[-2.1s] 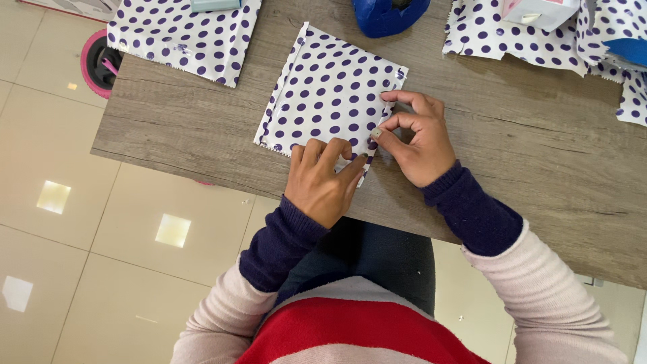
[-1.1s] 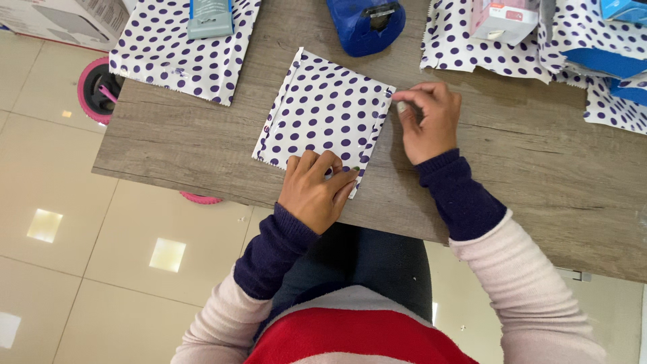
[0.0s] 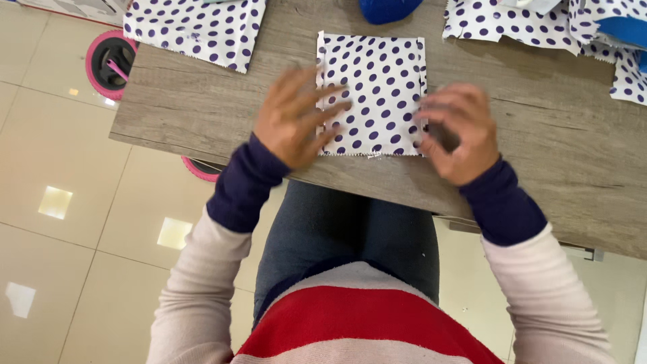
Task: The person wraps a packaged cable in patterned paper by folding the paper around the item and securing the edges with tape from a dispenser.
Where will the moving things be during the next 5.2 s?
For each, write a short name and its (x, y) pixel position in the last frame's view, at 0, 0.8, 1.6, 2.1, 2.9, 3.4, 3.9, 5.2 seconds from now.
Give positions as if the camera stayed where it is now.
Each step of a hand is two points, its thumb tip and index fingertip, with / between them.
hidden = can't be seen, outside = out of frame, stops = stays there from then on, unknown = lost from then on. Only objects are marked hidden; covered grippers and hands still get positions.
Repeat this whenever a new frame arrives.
small white package wrapped in purple polka-dot paper: (371, 96) (372, 126) (388, 144) (387, 137) (377, 126) (382, 137) (383, 132) (387, 135)
left hand: (346, 122)/(349, 99) (355, 201)/(351, 181) (378, 183)/(376, 183) (385, 186)/(386, 184) (350, 193)/(357, 188) (356, 195)/(352, 197) (352, 191)/(348, 190) (360, 191)/(357, 189)
right hand: (416, 132)/(418, 112) (394, 203)/(398, 182) (416, 189)/(412, 193) (407, 185)/(411, 190) (410, 199)/(412, 185) (404, 207)/(408, 190) (404, 202)/(410, 194) (403, 196)/(403, 197)

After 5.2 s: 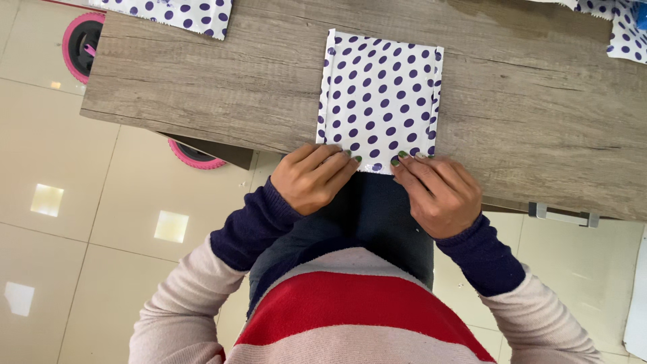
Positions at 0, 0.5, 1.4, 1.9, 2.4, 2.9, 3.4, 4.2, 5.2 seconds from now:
small white package wrapped in purple polka-dot paper: (379, 104) (379, 105) (378, 104) (385, 97) (378, 99) (378, 101) (377, 102) (432, 100) (390, 112)
left hand: (352, 165)/(350, 164) (350, 158)/(346, 164) (340, 154)/(349, 161) (375, 168)/(378, 159) (376, 152)/(379, 153) (375, 153)/(378, 157) (374, 161)/(381, 156) (366, 27)/outside (347, 40)/(375, 34)
right hand: (397, 167)/(397, 169) (405, 171)/(401, 167) (418, 167)/(406, 167) (420, 156)/(410, 151) (434, 166)/(431, 162) (429, 165)/(432, 168) (427, 169)/(430, 167) (576, 67)/(591, 67) (453, 65)/(449, 66)

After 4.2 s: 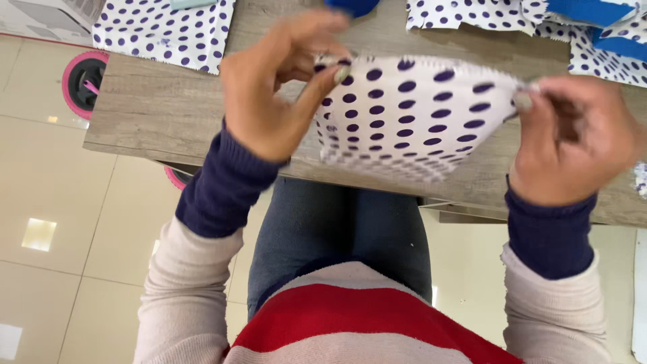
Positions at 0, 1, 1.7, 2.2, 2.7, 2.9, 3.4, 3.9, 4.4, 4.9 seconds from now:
small white package wrapped in purple polka-dot paper: (399, 116) (373, 131) (371, 133) (372, 130) (368, 136) stops
left hand: (341, 58)/(339, 37) (330, 68)/(355, 63) (341, 85)/(342, 94) (327, 71)/(349, 60) (376, 121)/(369, 54) (352, 100)/(359, 53) (369, 113)/(360, 83) (347, 89)/(342, 86) (336, 20)/(335, 8) outside
right hand: (523, 84)/(537, 83) (429, 87)/(425, 87) (435, 94)/(413, 85) (426, 92)/(401, 86) (441, 103)/(424, 63) (454, 101)/(445, 45) (432, 101)/(391, 87) (427, 95)/(393, 85) (469, 60)/(427, 43) outside

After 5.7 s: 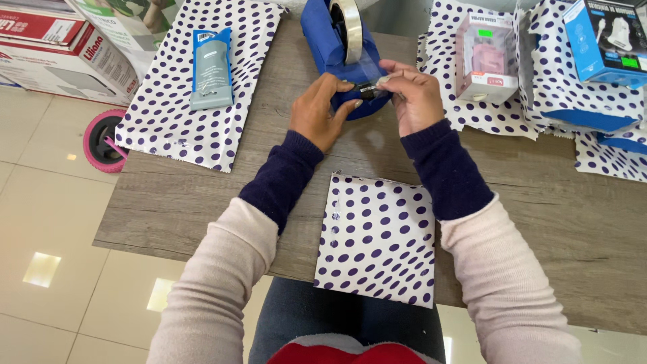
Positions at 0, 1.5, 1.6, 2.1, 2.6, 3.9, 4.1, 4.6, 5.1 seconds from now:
small white package wrapped in purple polka-dot paper: (377, 240) (377, 240) (377, 240) (377, 240) (377, 240) (377, 240) (377, 238) (418, 188) (430, 178)
strip of clear adhesive tape: (374, 77) (369, 100) (370, 98) (404, 128) (406, 140) (402, 149) (455, 126) hidden hidden
left hand: (357, 99)/(346, 91) (351, 97)/(366, 74) (354, 98)/(367, 75) (397, 141)/(393, 118) (394, 149)/(394, 138) (389, 151)/(387, 129) (384, 175)/(383, 151) (376, 166)/(366, 163) (376, 171)/(385, 158)
right hand: (383, 84)/(382, 82) (368, 101)/(369, 109) (369, 100)/(370, 108) (403, 136)/(401, 135) (417, 133)/(439, 91) (412, 137)/(416, 139) (450, 124)/(459, 121) (406, 209)/(437, 123) (426, 201)/(436, 122)

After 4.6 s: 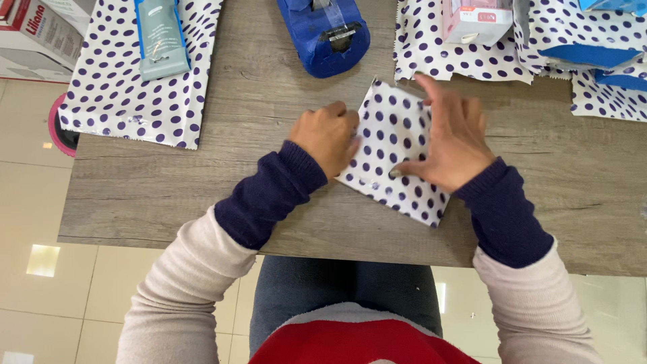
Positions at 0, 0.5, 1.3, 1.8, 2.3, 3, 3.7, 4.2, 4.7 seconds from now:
small white package wrapped in purple polka-dot paper: (402, 152) (415, 139) (416, 140) (414, 138) (414, 139) (418, 142) (421, 144) (422, 144) (430, 147)
left hand: (355, 131)/(345, 128) (355, 136)/(364, 121) (367, 166)/(362, 118) (363, 167)/(360, 121) (364, 170)/(370, 98) (367, 173)/(375, 90) (372, 173)/(374, 84) (373, 173)/(359, 60) (348, 118)/(352, 115)
right hand: (390, 176)/(420, 75) (412, 165)/(418, 74) (379, 131)/(382, 132) (372, 125)/(375, 129) (361, 136)/(371, 124) (387, 114)/(389, 97) (366, 128)/(383, 96) (367, 128)/(371, 100) (375, 140)/(363, 115)

